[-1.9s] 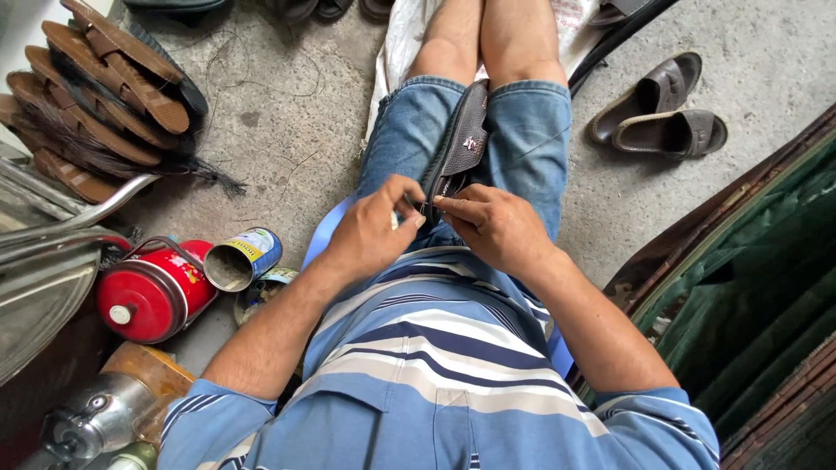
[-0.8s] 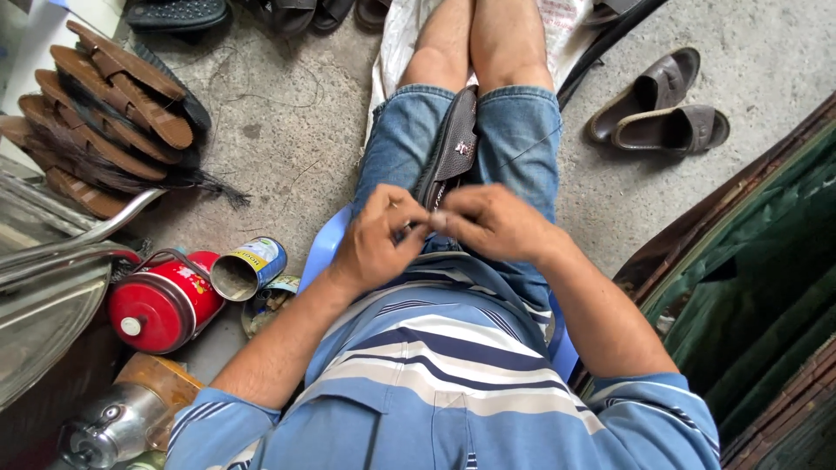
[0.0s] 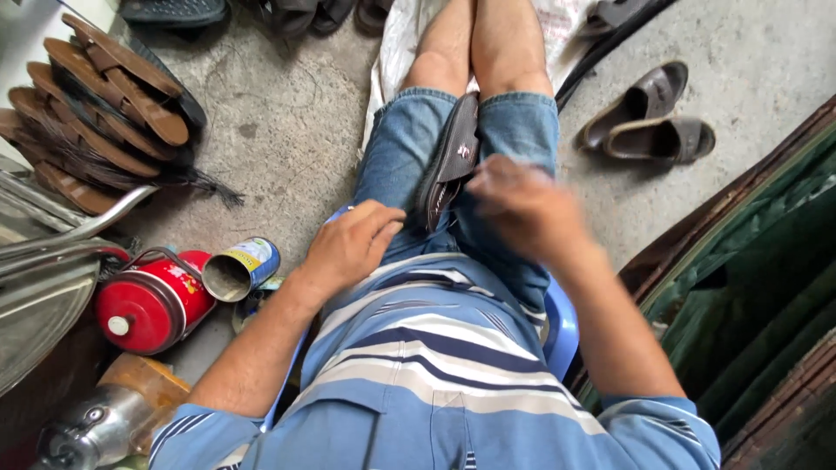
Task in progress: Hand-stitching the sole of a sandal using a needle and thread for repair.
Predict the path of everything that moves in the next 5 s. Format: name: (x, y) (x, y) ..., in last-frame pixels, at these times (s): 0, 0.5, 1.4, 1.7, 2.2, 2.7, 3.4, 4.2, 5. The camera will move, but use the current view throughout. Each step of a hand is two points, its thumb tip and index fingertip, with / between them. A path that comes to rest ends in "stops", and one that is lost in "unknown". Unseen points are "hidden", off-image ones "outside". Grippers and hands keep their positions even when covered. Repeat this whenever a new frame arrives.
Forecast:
stitching awl with dark handle: hidden (454, 196) (443, 202) (443, 203) (438, 205) (433, 207) (432, 218) (490, 222) (723, 198)
thin dark stitching thread: hidden hidden hidden hidden hidden hidden hidden (459, 211) (479, 216)
left hand: (396, 224)/(405, 213) (401, 247)/(409, 205) (422, 221)/(431, 172) (428, 221)/(435, 177) (434, 219)/(438, 182) (409, 222)/(411, 201) (414, 234)/(408, 208) (444, 221)/(448, 214) (406, 247)/(420, 230)
right hand: (498, 185)/(485, 177) (438, 195)/(430, 188) (456, 211)/(437, 199) (459, 211)/(435, 198) (456, 218)/(436, 208) (452, 218)/(442, 209) (451, 230)/(433, 217) (477, 240)/(466, 196) (772, 157)/(758, 142)

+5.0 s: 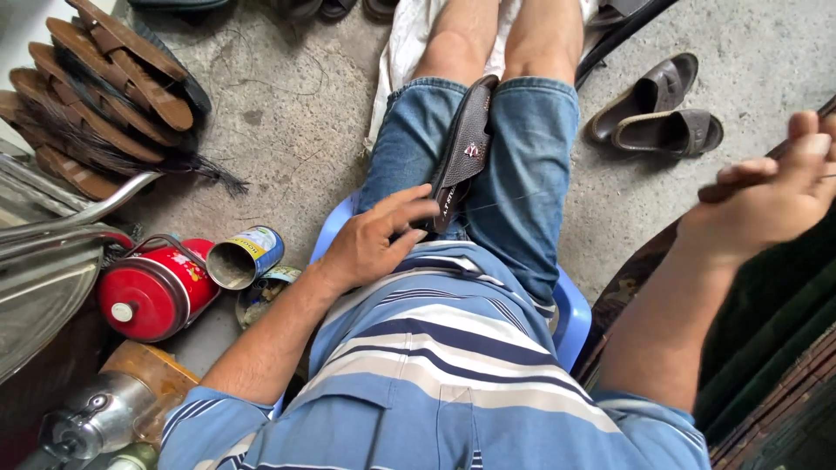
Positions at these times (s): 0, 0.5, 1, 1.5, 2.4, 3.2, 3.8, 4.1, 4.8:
dark brown slide sandal with metal emblem: (464, 151) (457, 160) (463, 165) (469, 165) stops
stitching awl with dark handle: (738, 185) (450, 204) (461, 218) hidden hidden (449, 230) hidden hidden (492, 232)
thin dark stitching thread: (490, 205) (413, 227) hidden hidden hidden hidden hidden hidden (479, 220)
left hand: (417, 235)/(432, 217) (398, 243)/(409, 246) (402, 233)/(416, 211) (392, 199)/(401, 175) (446, 244)/(457, 193) (393, 259)/(397, 254) (423, 241)/(443, 220) (440, 240)/(455, 218) (447, 233)/(452, 224)
right hand: (789, 144)/(775, 129) (450, 204)/(442, 199) (456, 210)/(449, 208) (483, 241)/(462, 223) (482, 246)/(454, 228) (468, 242)/(450, 230) (458, 243)/(441, 225) (525, 247)/(493, 221) (471, 231)/(472, 223)

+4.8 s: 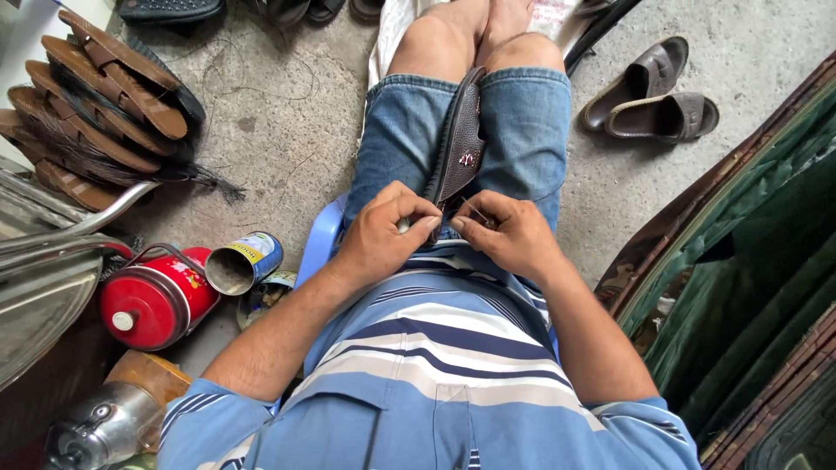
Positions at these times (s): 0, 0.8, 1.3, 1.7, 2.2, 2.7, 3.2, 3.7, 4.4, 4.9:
stitching awl with dark handle: (481, 218) (469, 220) (463, 222) (463, 208) (469, 221) hidden hidden hidden (436, 211) (469, 225)
thin dark stitching thread: (468, 206) hidden hidden (405, 222) hidden hidden hidden hidden hidden hidden
left hand: (435, 220)/(440, 212) (420, 238)/(430, 234) (399, 231)/(405, 217) (376, 242)/(391, 223) (381, 212)/(400, 204) (428, 232)/(440, 179) (437, 231)/(444, 179) (433, 229)/(437, 181) (415, 216)/(416, 192) (414, 222)/(448, 204)
right hand: (460, 218)/(460, 210) (563, 192)/(548, 196) (464, 222)/(456, 213) (450, 205)/(444, 199) (454, 229)/(449, 207) (471, 223)/(442, 209) (473, 231)/(442, 212) (456, 223)/(445, 213) (455, 224)/(440, 209) (499, 239)/(459, 211)

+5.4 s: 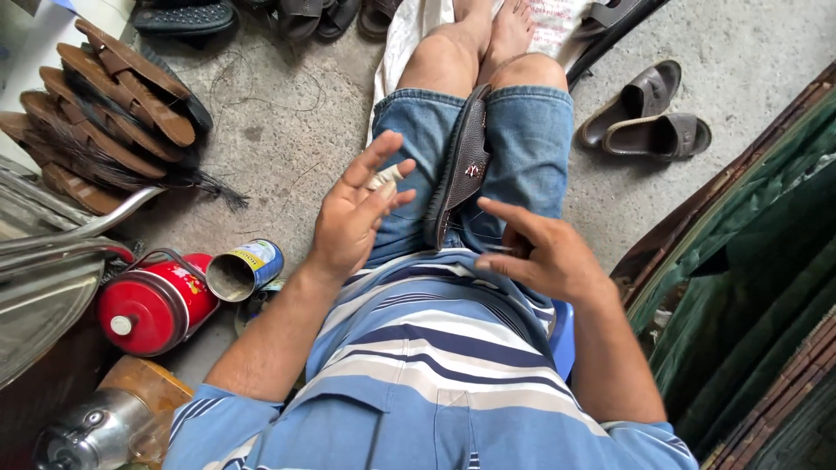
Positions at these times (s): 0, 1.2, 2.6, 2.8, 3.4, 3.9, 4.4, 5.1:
stitching awl with dark handle: (504, 248) (498, 224) (480, 216) (482, 221) (487, 221) (483, 215) stops
left hand: (395, 187)/(392, 138) (443, 223)/(462, 198) (386, 261)/(399, 272) (409, 253)/(418, 202) (310, 149)/(316, 147) (378, 162)/(369, 125) (381, 165)/(377, 137) (387, 174)/(383, 151)
right hand: (485, 267)/(487, 204) (471, 224)/(475, 206) (459, 209)/(457, 202) (461, 221)/(454, 205) (466, 214)/(460, 208) (462, 209)/(459, 201) stops

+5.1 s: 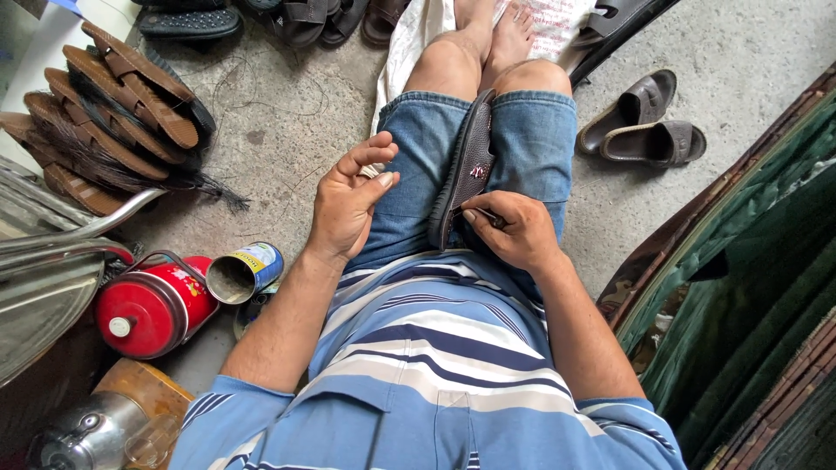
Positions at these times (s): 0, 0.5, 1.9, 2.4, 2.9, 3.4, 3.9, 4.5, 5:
stitching awl with dark handle: (487, 217) (487, 217) (487, 217) (487, 218) (487, 218) (488, 219) (486, 216) (489, 219) (501, 226)
left hand: (393, 176)/(390, 153) (391, 175)/(390, 153) (380, 196)/(385, 148) (385, 179)/(381, 144) (389, 169)/(385, 144) (381, 179)/(386, 144) (408, 211)/(416, 203) (461, 425)/(481, 450) (458, 344)/(522, 344)
right hand: (466, 210)/(464, 203) (466, 210)/(464, 202) (467, 210)/(464, 204) (467, 210)/(464, 204) (467, 210)/(464, 204) (466, 209)/(465, 204) (468, 211)/(465, 205) (466, 213)/(465, 207) (484, 291)/(473, 281)

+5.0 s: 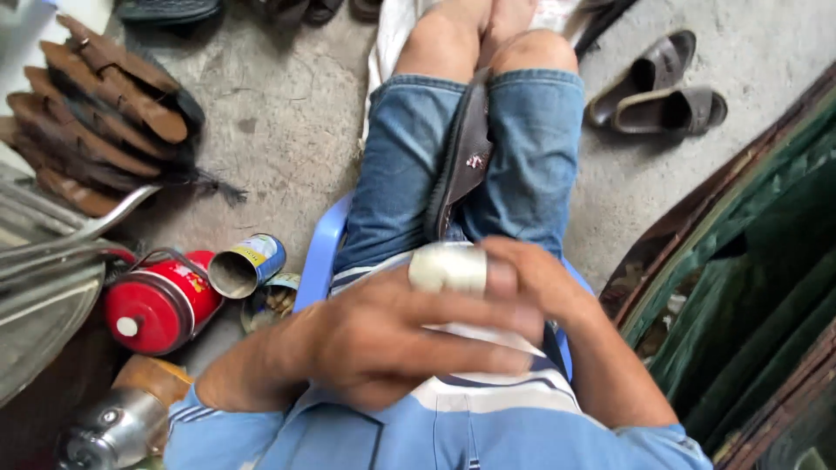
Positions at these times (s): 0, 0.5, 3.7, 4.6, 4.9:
dark brown slide sandal with metal emblem: (462, 157) (462, 157) (462, 157) (468, 138) (467, 139)
left hand: (448, 371)/(521, 370) (437, 436)/(517, 367) (512, 305)/(545, 287) (440, 219)/(448, 166) (439, 219)/(447, 165)
right hand: (485, 278)/(474, 265) (492, 227)/(493, 185) unknown

